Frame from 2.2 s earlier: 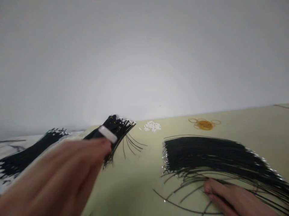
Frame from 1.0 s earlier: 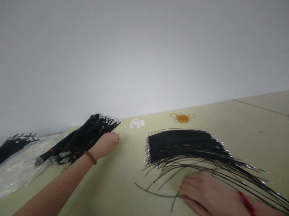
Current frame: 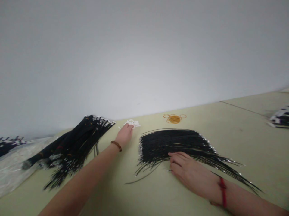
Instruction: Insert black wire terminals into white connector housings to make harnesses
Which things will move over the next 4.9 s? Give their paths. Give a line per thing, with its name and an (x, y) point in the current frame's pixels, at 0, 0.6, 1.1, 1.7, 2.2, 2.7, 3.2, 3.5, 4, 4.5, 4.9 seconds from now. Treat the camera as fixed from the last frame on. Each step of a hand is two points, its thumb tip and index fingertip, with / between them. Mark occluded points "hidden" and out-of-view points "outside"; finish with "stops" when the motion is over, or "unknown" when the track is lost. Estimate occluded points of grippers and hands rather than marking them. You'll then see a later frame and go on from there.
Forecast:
pile of loose black wires: (176, 145) (158, 147) (158, 147) (163, 144) (165, 145) (163, 144) (167, 144) (168, 142) (169, 144) (167, 147) (170, 149)
white connector housing: hidden (126, 181) (130, 165) (135, 161) (139, 176) (138, 169) (136, 164) (142, 151) (135, 161) (126, 174) (125, 174)
right hand: (173, 167)/(172, 170) (175, 124)/(172, 124) (189, 145)/(189, 146) (193, 162)/(186, 154) (169, 146)/(171, 141) (180, 133)/(185, 134) (207, 176)/(201, 151) (200, 156)/(198, 138) (159, 146)/(158, 135) (146, 153)/(145, 139) (151, 152)/(154, 136)

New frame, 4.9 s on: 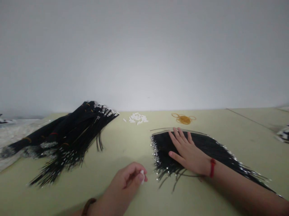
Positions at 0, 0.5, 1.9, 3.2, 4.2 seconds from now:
white connector housing: (142, 176) (143, 177) (141, 175) (147, 191) (146, 185)
black wire with metal terminals: hidden hidden (197, 180) (178, 184) (188, 168)
left hand: (143, 171)/(144, 178) (144, 173)/(145, 179) (146, 175)/(143, 174) (152, 194)/(147, 191) (151, 181)/(146, 184)
right hand: (166, 152)/(167, 134) (162, 144)/(161, 131) (159, 170)/(158, 174) (161, 161)/(160, 162) (159, 176)/(162, 184)

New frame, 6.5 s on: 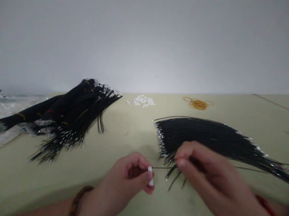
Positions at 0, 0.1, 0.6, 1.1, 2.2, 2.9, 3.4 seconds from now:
black wire with metal terminals: (235, 167) (217, 164) (208, 161) (208, 160) (212, 160) (207, 160) (223, 162)
black wire with metal terminals: (177, 161) (162, 170) (163, 172) (162, 177) (161, 166) hidden hidden
left hand: (158, 171)/(152, 174) (158, 172)/(152, 174) (160, 172)/(152, 174) (159, 174)/(151, 175) (158, 169)/(150, 171) (161, 178)/(154, 176) (157, 172)/(151, 171)
right hand: (182, 164)/(178, 164) (173, 167)/(170, 175) (174, 171)/(173, 179) (175, 174)/(170, 183) (169, 158)/(165, 157) (163, 173)/(159, 174) (169, 146)/(167, 145)

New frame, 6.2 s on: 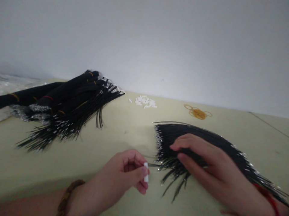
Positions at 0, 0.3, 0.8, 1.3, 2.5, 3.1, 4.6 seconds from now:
black wire with metal terminals: hidden hidden hidden (168, 167) (158, 182) (161, 181) (156, 184)
left hand: (152, 169)/(146, 169) (155, 168)/(146, 169) (155, 167)/(146, 169) (153, 166)/(147, 168) (153, 169)/(147, 170) (153, 171)/(146, 171) (158, 174)/(148, 174)
right hand: (186, 156)/(174, 150) (167, 153)/(166, 156) (170, 153)/(166, 155) (175, 171)/(167, 170) (172, 180)/(163, 190) (170, 153)/(166, 150) (169, 184)/(162, 192)

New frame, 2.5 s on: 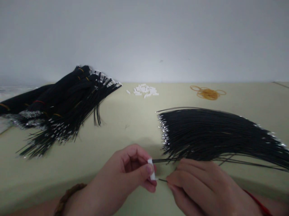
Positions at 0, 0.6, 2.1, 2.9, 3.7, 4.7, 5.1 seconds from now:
black wire with metal terminals: (165, 181) (169, 179) (163, 183) (165, 175) hidden hidden hidden
black wire with metal terminals: hidden hidden (166, 184) (165, 176) hidden hidden hidden
left hand: (158, 166)/(151, 166) (159, 167)/(150, 168) (164, 171)/(153, 171) (159, 163)/(151, 165) (162, 167)/(151, 168) (161, 165)/(151, 166) (159, 179)/(153, 170)
right hand: (182, 179)/(173, 188) (177, 144)/(172, 141) (179, 184)/(172, 190) (178, 167)/(171, 169) (173, 172)/(174, 180) (179, 135)/(177, 138) (180, 156)/(175, 158)

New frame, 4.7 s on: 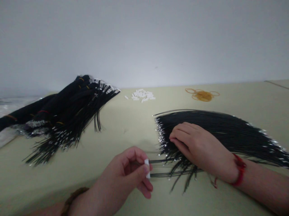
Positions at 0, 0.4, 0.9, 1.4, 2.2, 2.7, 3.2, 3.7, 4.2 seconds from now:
white connector housing: (147, 169) (149, 174) (152, 176) (154, 177) (149, 172) (150, 172) stops
black wire with metal terminals: hidden (169, 159) (159, 170) (159, 172) (162, 165) hidden hidden hidden hidden
left hand: (157, 165)/(148, 167) (155, 179)/(149, 171) (158, 187)/(151, 171) (158, 190)/(153, 175) (157, 171)/(151, 165) (155, 171)/(149, 167) (156, 172)/(148, 167) (156, 177)/(149, 172) (157, 174)/(148, 169)
right hand: (173, 137)/(173, 140) (173, 156)/(169, 158) (168, 167)/(168, 173) (167, 165)/(165, 168) (170, 145)/(170, 146) (171, 165)/(169, 169) (172, 162)/(170, 167) (169, 147)/(166, 147) (168, 145)/(169, 145)

